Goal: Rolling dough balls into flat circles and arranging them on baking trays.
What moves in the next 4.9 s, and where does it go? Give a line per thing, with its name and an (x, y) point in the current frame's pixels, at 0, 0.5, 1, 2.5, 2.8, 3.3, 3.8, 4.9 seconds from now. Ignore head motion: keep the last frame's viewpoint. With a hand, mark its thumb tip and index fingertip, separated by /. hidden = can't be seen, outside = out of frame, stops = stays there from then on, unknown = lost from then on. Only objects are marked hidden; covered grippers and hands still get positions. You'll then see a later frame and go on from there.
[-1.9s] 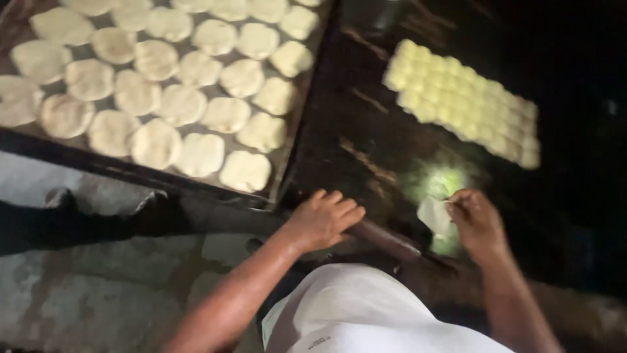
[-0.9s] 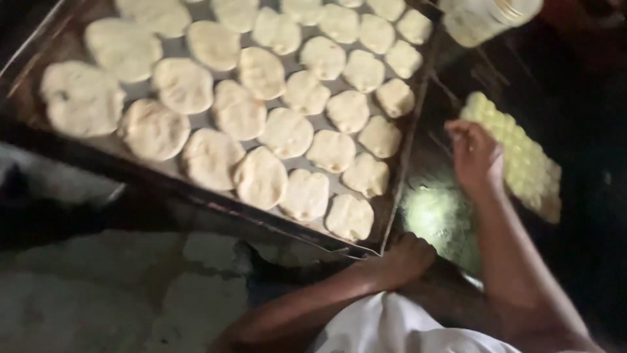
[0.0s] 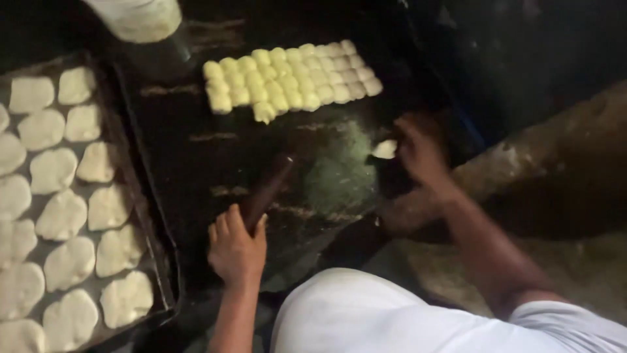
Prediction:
dark wooden rolling pin: (268, 188) (260, 113) stops
blue-handled metal dough scraper: hidden hidden hidden (217, 171) (190, 127) (160, 150) (22, 109) outside
small dough piece: (385, 149) (432, 148) stops
left hand: (263, 214)/(234, 200) (309, 222)/(295, 201) outside outside outside outside outside outside
right hand: (397, 142)/(393, 122) (450, 151)/(457, 134) unknown

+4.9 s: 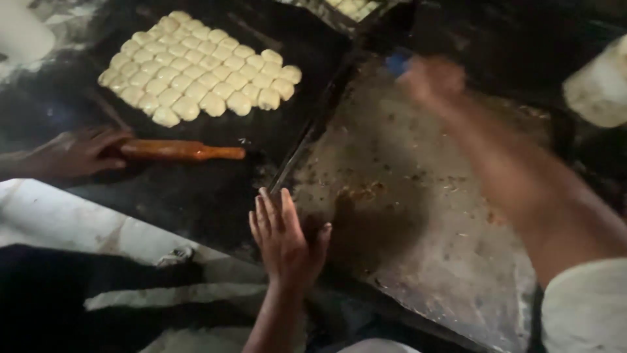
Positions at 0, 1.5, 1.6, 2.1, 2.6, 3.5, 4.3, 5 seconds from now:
blue-handled metal dough scraper: (394, 67) (469, 128) (444, 210) (478, 209) (510, 217) (496, 280) (405, 192) (509, 152)
stained square metal baking tray: (416, 196) (412, 174) (410, 172) (412, 166) (395, 175) (391, 194) (402, 195) (422, 188)
left hand: (325, 221)/(278, 189) (314, 216)/(283, 186) (313, 216)/(282, 187) (311, 217)/(283, 187) (323, 224)/(287, 183) (318, 216)/(290, 185) (308, 219)/(284, 190) (305, 226)/(280, 196)
right hand: (400, 87)/(409, 89) (491, 130)/(504, 124) (494, 149)/(509, 152) (494, 199)/(503, 183) (521, 220)/(525, 208) (482, 267)/(483, 263) (415, 188)/(420, 175) (501, 149)/(502, 146)

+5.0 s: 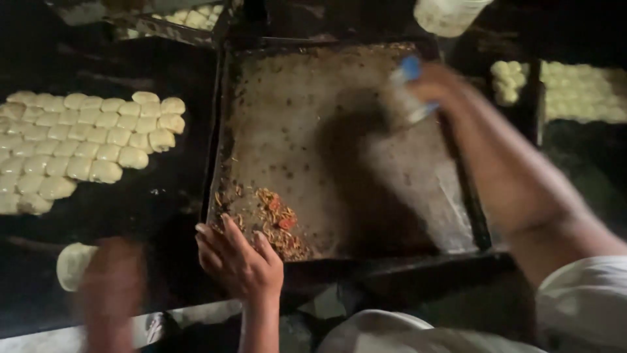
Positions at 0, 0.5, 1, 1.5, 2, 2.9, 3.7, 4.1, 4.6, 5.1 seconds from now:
blue-handled metal dough scraper: (407, 93) (341, 38) (245, 41) (261, 111) (397, 61) (446, 58) (364, 217) (405, 264) (474, 264) (444, 268)
stained square metal baking tray: (343, 152) (355, 153) (352, 149) (355, 159) (349, 146) (336, 155) (330, 162) (322, 178) stops
left hand: (259, 230)/(223, 213) (268, 234)/(234, 212) (272, 227)/(240, 208) (266, 227)/(235, 213) (260, 228)/(223, 210) (259, 226)/(222, 209) (266, 224)/(225, 207) (257, 228)/(226, 211) (266, 228)/(237, 213) (265, 225)/(238, 211)
right hand: (399, 93)/(399, 90) (344, 52)/(356, 44) (266, 48)/(265, 44) (277, 107)/(263, 112) (402, 79)/(382, 65) (440, 67)/(448, 53) (384, 227)/(380, 207) (425, 276)/(405, 256) (465, 274)/(466, 267) (434, 279)/(432, 267)

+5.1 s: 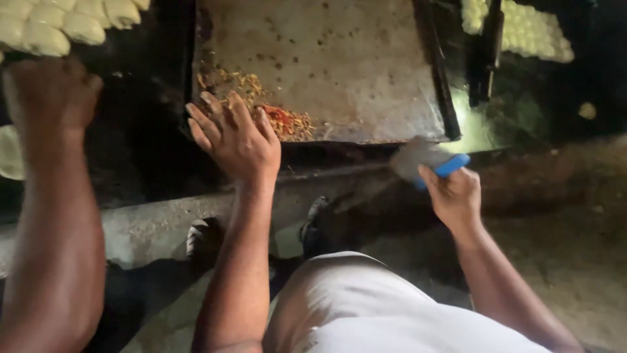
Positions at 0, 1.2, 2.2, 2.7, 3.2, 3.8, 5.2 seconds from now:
blue-handled metal dough scraper: (427, 163) (400, 147) (477, 93) (472, 37) (402, 155) (347, 248) (496, 95)
stained square metal baking tray: (318, 59) (322, 30) (339, 44) (408, 75) outside outside outside
left hand: (259, 110)/(229, 94) (258, 140)/(228, 117) (360, 132)/(354, 138) (418, 166)/(380, 168) outside outside outside
right hand: (418, 174)/(417, 165) (405, 146)/(395, 109) (488, 87)/(476, 66) (480, 44)/(470, 28) unknown

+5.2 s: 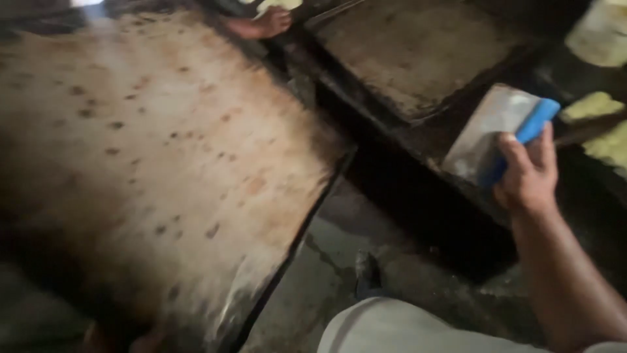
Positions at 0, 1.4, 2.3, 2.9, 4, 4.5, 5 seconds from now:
blue-handled metal dough scraper: (500, 135) (436, 148) (426, 126) (551, 48) (336, 191) (543, 308) outside
stained square metal baking tray: (157, 167) (385, 73) (377, 74) (366, 54) (375, 123) stops
left hand: (170, 317)/(170, 305) (289, 21)/(280, 10) (287, 29)/(281, 21) (317, 94)/(310, 60) (307, 165)/(308, 131) (301, 198)/(298, 180) (375, 188)/(381, 167)
right hand: (501, 139)/(515, 112) (460, 143)/(467, 146) (451, 122)/(459, 135) (558, 60)/(568, 55) (360, 200)/(361, 199) (560, 317)/(564, 313) outside

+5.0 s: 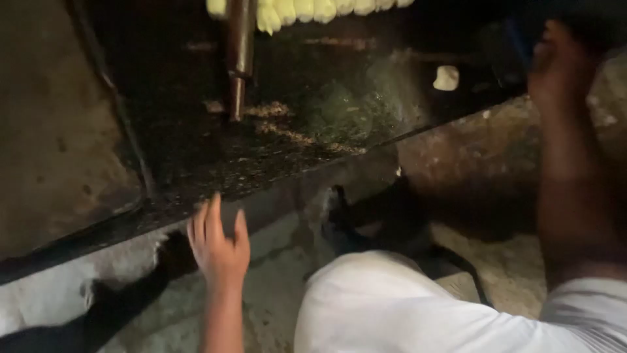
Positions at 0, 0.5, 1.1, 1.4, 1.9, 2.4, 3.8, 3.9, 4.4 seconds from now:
dark wooden rolling pin: (240, 39) (240, 39) (279, 54) (298, 106) (323, 106) (375, 115) (336, 150) (346, 152) (329, 148)
blue-handled metal dough scraper: (509, 51) hidden hidden hidden (550, 34) (550, 34) hidden hidden hidden
small dough piece: (446, 77) (446, 77) (470, 75) (417, 106) (386, 117) (386, 120) (210, 161) (218, 156) (202, 169)
left hand: (240, 211)/(217, 194) (265, 116)/(232, 98) (289, 88)/(257, 68) (302, 140)/(276, 116) (321, 148)/(296, 121) (362, 123)/(341, 94) (328, 156)/(324, 134) (320, 147)/(314, 126) (321, 169)/(306, 138)
right hand: (547, 43)/(553, 33) (560, 152)/(550, 144) (469, 77)/(487, 45) (421, 106)/(424, 75) (400, 141)/(393, 102) (449, 81)/(445, 69) (238, 167)/(207, 159) (256, 168)/(230, 157) (360, 29)/(354, 5)

